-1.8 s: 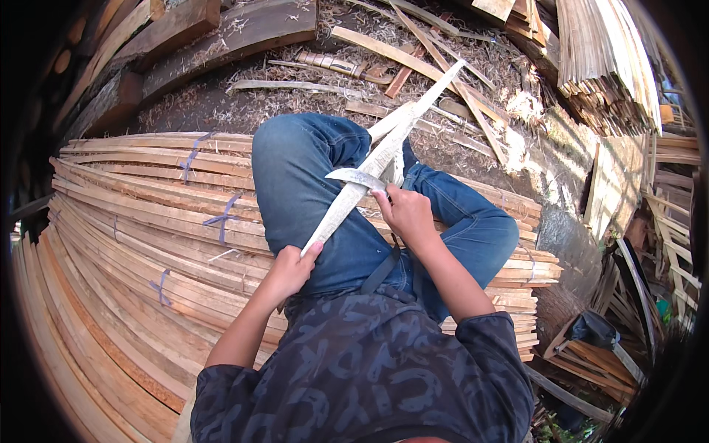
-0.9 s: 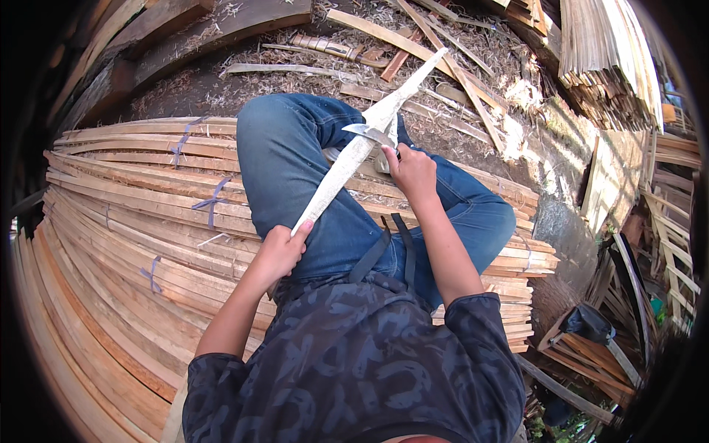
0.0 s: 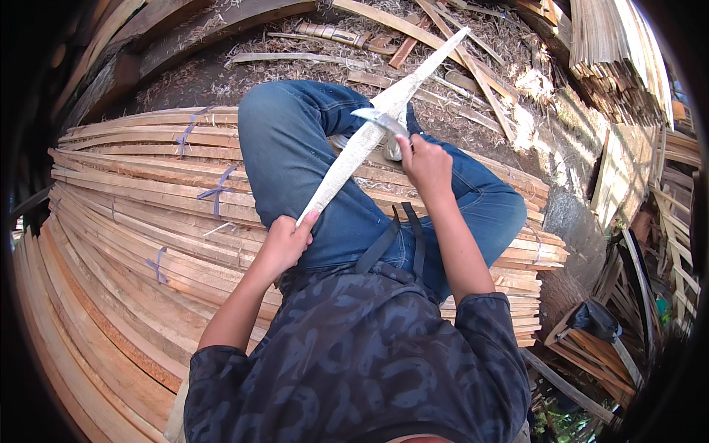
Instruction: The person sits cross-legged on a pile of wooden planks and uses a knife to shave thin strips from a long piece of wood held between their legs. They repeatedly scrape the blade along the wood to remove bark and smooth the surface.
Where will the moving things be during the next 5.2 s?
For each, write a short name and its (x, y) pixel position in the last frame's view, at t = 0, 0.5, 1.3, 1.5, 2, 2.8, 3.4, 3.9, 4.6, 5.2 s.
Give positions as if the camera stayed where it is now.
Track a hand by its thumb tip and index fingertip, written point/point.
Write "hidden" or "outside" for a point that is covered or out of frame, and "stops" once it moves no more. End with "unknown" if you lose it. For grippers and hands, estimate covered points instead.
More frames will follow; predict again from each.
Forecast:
long pale tapered wood piece: (374, 128) (377, 132) (376, 137) (376, 135) (378, 138) (379, 144) (375, 143) (381, 145) (381, 152) (369, 148)
curved-blade knife: (392, 125) (398, 126) (387, 137) (403, 128) (388, 146) (409, 136) (377, 152) (403, 146) (407, 146) (386, 146)
right hand: (397, 137)/(414, 153) (401, 140)/(416, 154) (391, 153)/(404, 164) (416, 148)/(427, 158) (404, 152)/(416, 168) (415, 140)/(421, 172) (385, 157)/(403, 172) (419, 152)/(429, 172) (407, 155)/(419, 173) (390, 160)/(407, 175)

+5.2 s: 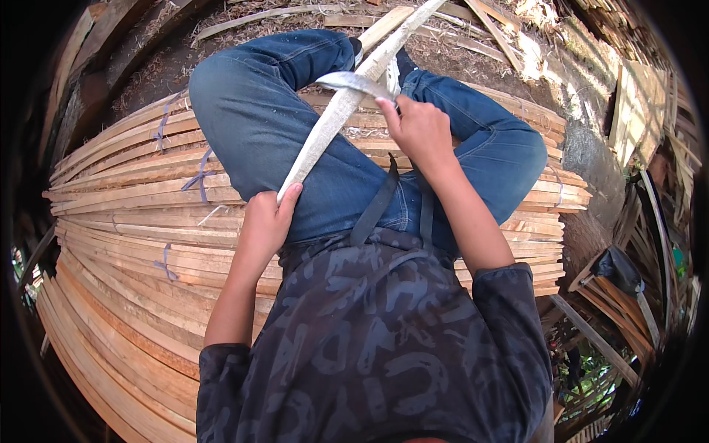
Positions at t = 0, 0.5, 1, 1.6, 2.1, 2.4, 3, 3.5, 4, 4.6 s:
curved-blade knife: (371, 89) (386, 73) (393, 77) (400, 78) (364, 94) (356, 95) (386, 74) (399, 80) (365, 118) (379, 93)
left hand: (297, 184)/(281, 215) (300, 176)/(286, 210) (298, 173)/(284, 208) (298, 175)/(286, 211) (301, 173)/(288, 209) (299, 172)/(288, 208) (302, 174)/(289, 208) (301, 182)/(280, 208) (276, 217)/(264, 235) (282, 197)/(269, 221)
right hand: (378, 104)/(402, 118) (385, 89)/(404, 103) (391, 86)/(410, 99) (393, 90)/(416, 104) (394, 90)/(415, 104) (382, 91)/(404, 104) (390, 88)/(407, 104) (402, 78)/(403, 117) (376, 135)/(394, 146) (400, 95)/(427, 104)

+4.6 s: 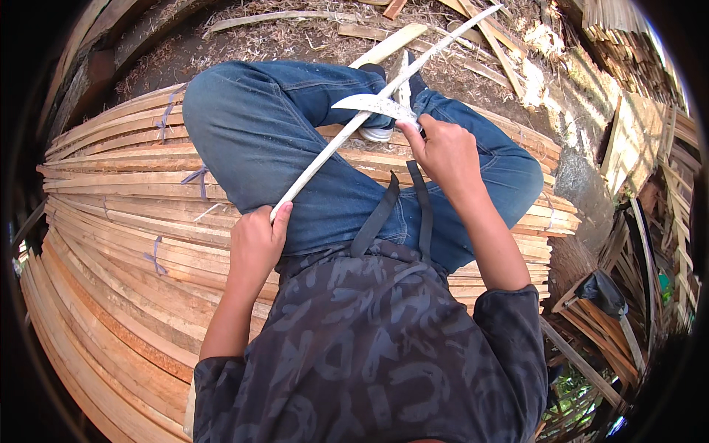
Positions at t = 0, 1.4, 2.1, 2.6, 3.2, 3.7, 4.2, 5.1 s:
long pale tapered wood piece: (373, 105) (383, 129) (376, 125) (379, 128) (383, 125) (386, 123) (389, 125) (399, 139)
curved-blade knife: (393, 110) (405, 138) (426, 109) (405, 125) (438, 109) (453, 101) (395, 149) (473, 110)
left hand: (288, 203)/(271, 226) (291, 228)/(271, 236) (301, 215)/(281, 224) (305, 210)/(280, 221) (298, 211)/(275, 222) (299, 208)/(274, 221) (302, 207)/(276, 220) (312, 206)/(284, 212)
right hand: (414, 114)/(437, 125) (408, 153)/(432, 166) (427, 131)/(454, 142) (432, 121)/(455, 133) (437, 123)/(457, 139) (449, 121)/(470, 139) (422, 131)/(451, 142) (465, 127)/(484, 143)

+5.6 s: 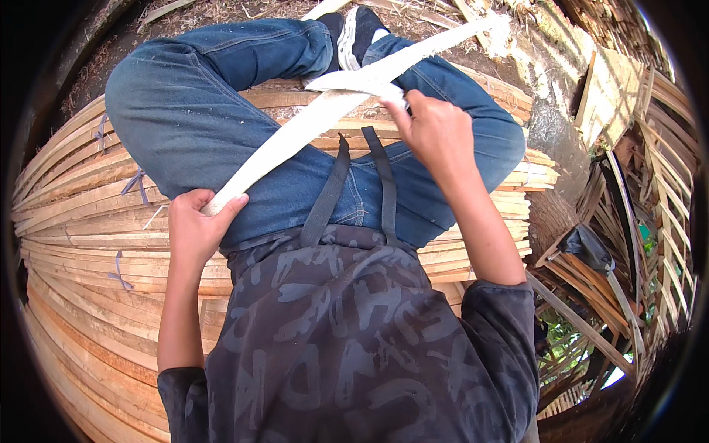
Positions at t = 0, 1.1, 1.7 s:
long pale tapered wood piece: (347, 95) (371, 108) (373, 107)
curved-blade knife: (379, 89) (481, 70) (478, 78)
left hand: (244, 196)/(220, 211) (265, 195)/(249, 200) (267, 190)/(248, 200)
right hand: (421, 85)/(447, 102) (479, 90)/(500, 110) (476, 91)/(495, 113)

